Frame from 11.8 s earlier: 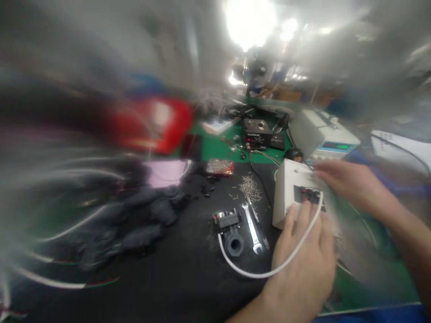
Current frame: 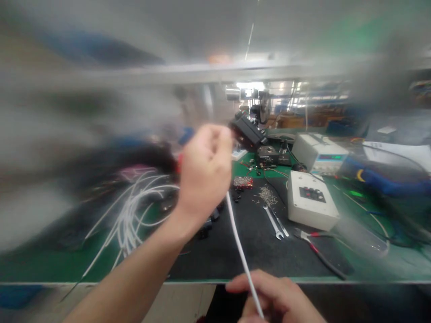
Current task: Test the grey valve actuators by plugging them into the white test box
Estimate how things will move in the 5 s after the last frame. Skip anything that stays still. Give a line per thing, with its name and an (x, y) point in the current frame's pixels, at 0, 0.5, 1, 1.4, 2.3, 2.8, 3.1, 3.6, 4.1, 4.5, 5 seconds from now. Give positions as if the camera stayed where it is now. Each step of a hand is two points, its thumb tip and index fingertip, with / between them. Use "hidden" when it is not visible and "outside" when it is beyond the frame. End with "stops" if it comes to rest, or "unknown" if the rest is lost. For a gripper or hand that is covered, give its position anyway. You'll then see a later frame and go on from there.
black actuator with white cable: (249, 131) (248, 196) (247, 209) (247, 220) stops
left hand: (228, 131)/(232, 144) (253, 199)/(250, 203) unknown
right hand: (247, 320)/(233, 273) (365, 242)/(355, 228) (348, 224)/(332, 214) (343, 227)/(327, 219) (329, 181)/(328, 182) (324, 183)/(324, 183) (324, 184)/(324, 183) (321, 184)/(321, 183) (318, 182)/(320, 183) (318, 182)/(319, 182) (317, 184)/(316, 183)

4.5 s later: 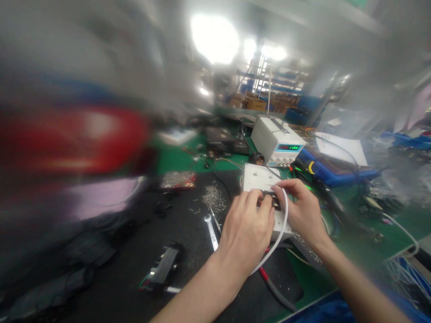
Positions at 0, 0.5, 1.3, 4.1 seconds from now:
black actuator with white cable: (163, 266) (163, 266) (163, 266) (159, 288)
left hand: (273, 210)/(273, 197) (272, 210)/(273, 197) (268, 209)/(265, 199) (95, 286)/(151, 269)

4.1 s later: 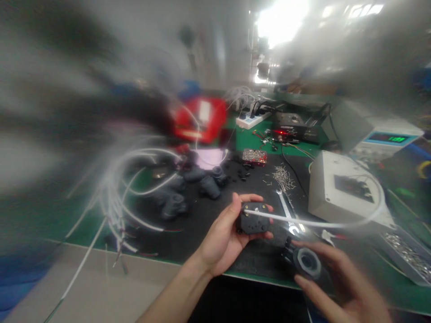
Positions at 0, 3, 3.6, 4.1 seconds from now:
black actuator with white cable: (255, 218) (267, 242) (271, 243) (271, 242)
left hand: (236, 195)/(260, 200) (259, 240)/(273, 219) (264, 238)/(277, 221) (264, 237)/(278, 221)

